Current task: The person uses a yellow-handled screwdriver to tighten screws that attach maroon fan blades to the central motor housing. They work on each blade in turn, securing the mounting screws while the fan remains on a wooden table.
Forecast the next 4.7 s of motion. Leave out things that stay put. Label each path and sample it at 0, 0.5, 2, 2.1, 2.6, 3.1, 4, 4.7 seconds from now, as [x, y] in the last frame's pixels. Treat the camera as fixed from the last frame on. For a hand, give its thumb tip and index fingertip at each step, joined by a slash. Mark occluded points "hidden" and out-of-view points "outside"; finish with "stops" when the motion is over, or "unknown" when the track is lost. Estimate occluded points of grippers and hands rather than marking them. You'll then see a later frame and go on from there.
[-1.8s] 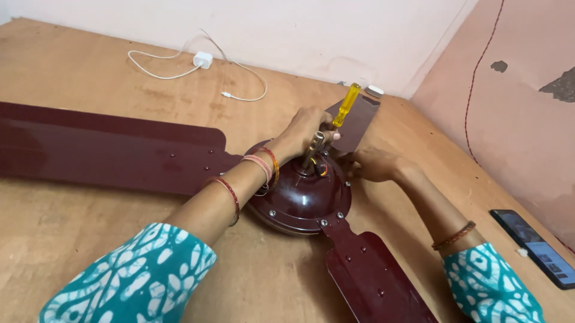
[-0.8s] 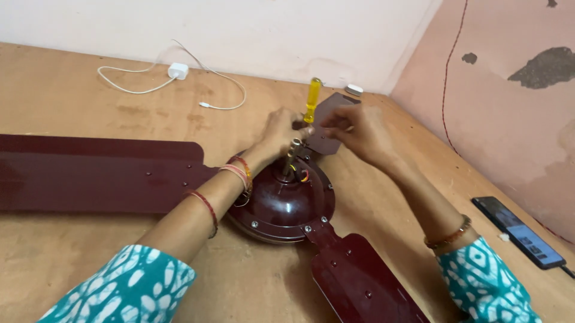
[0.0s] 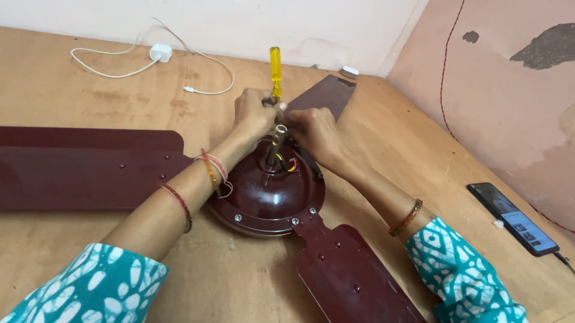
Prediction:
yellow-handled screwdriver: [276, 83] [274, 82] [270, 76] [269, 76] [268, 74] [268, 74] [263, 80] [268, 79]
left hand: [284, 104]/[280, 109] [284, 104]/[279, 110] [281, 99]/[278, 104] [282, 99]/[277, 103] [279, 97]/[278, 100] [279, 98]/[278, 101] [277, 100]/[272, 87] [283, 99]/[277, 85]
right hand: [289, 128]/[283, 120] [288, 129]/[280, 120] [288, 130]/[284, 121] [289, 127]/[284, 117] [286, 126]/[280, 120] [288, 128]/[281, 121] [290, 128]/[283, 121] [289, 103]/[292, 89]

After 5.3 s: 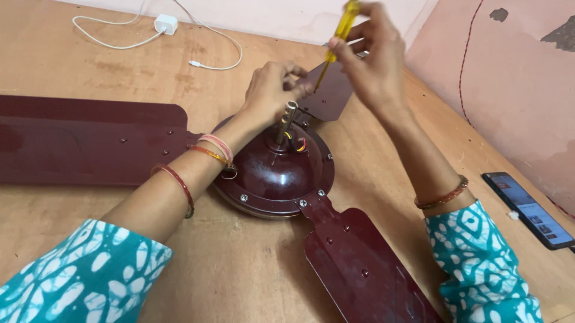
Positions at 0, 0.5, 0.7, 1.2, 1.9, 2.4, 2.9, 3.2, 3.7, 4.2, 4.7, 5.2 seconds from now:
yellow-handled screwdriver: [336, 43] [327, 52] [321, 60] [316, 63] [314, 64] [310, 64] [310, 67] [312, 71] [310, 68] [307, 65] stops
left hand: [306, 84]/[304, 74] [291, 105]/[295, 91] [291, 104]/[295, 91] [294, 104]/[297, 94] [290, 103]/[296, 95] [299, 94]/[303, 88] [307, 93]/[303, 89] [308, 100]/[301, 85] [304, 96]/[297, 89] stops
right hand: [333, 42]/[351, 11] [326, 49]/[343, 5] [318, 58]/[333, 17] [314, 61]/[329, 21] [310, 64]/[325, 24] [305, 64]/[321, 26] [316, 47]/[318, 25] [313, 47]/[325, 33] [356, 48]/[368, 35] [517, 143]/[523, 146] [544, 193]/[539, 202] [529, 194]/[535, 200]

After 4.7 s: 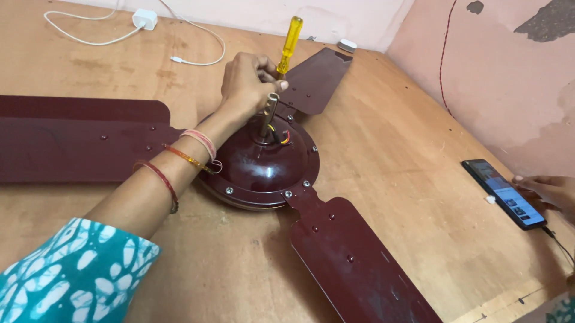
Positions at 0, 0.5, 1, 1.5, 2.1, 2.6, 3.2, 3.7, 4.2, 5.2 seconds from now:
right hand: [517, 178]/[513, 186] [503, 180]/[509, 185] [499, 175]/[504, 180] [383, 75]/[384, 61] [299, 33]/[300, 18] [280, 29]/[297, 21] [289, 35]/[293, 16] [285, 37]/[303, 26] [293, 34]/[295, 10] [292, 29]/[305, 27]

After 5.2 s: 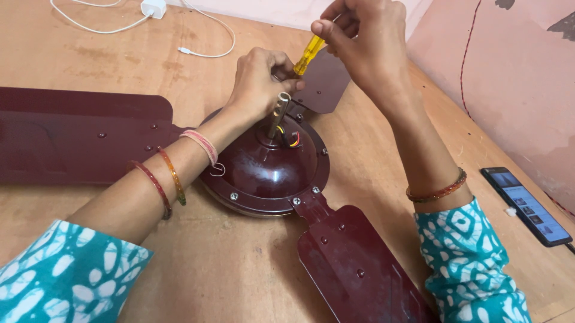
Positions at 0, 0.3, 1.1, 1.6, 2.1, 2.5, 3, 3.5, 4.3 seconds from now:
right hand: [314, 21]/[328, 20] [314, 25]/[325, 20] [319, 25]/[314, 13] [306, 22]/[325, 21] [325, 25]/[322, 13] [325, 29]/[322, 17] [319, 29]/[322, 17] [316, 25]/[325, 21] [315, 25]/[323, 20]

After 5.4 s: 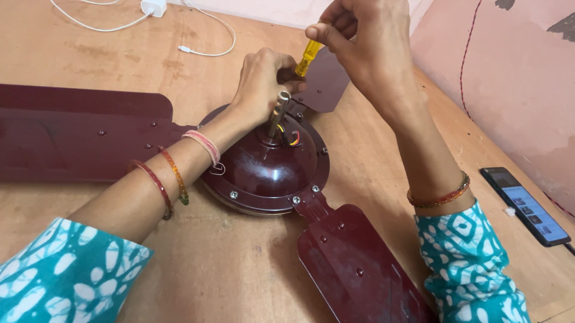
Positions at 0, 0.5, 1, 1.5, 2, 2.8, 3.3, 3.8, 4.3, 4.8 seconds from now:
left hand: [299, 85]/[298, 73] [297, 85]/[298, 75] [297, 85]/[298, 73] [300, 85]/[296, 75] [301, 84]/[298, 75] [296, 83]/[297, 76] [298, 85]/[297, 76] [297, 85]/[297, 73] [299, 86]/[299, 76] [287, 96]/[288, 85]
right hand: [315, 28]/[328, 23] [318, 23]/[342, 29] [315, 30]/[322, 17] [307, 25]/[331, 24] [319, 26]/[325, 15] [320, 24]/[320, 11] [308, 24]/[331, 23] [320, 31]/[321, 19] [322, 27]/[323, 20] [326, 16]/[329, 7]

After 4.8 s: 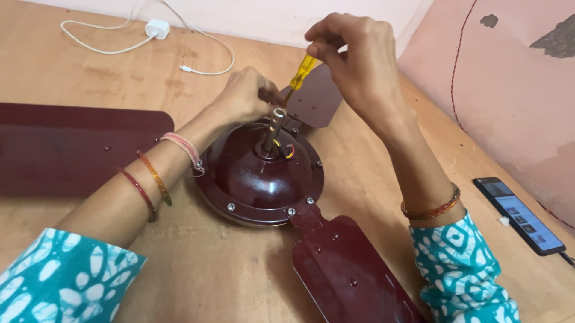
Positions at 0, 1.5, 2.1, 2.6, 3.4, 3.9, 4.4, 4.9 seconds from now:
yellow-handled screwdriver: [301, 75] [361, 122] [359, 116] [354, 118] [349, 79] [312, 63] [325, 59] [330, 58]
maroon fan blade: [316, 96] [317, 83] [316, 82] [309, 77] [305, 72] stops
right hand: [313, 39]/[314, 30] [329, 100]/[342, 88] [328, 101]/[339, 84] [324, 98]/[335, 82] [353, 41]/[356, 33] [307, 45]/[317, 36] [319, 44]/[329, 34] [324, 46]/[333, 35]

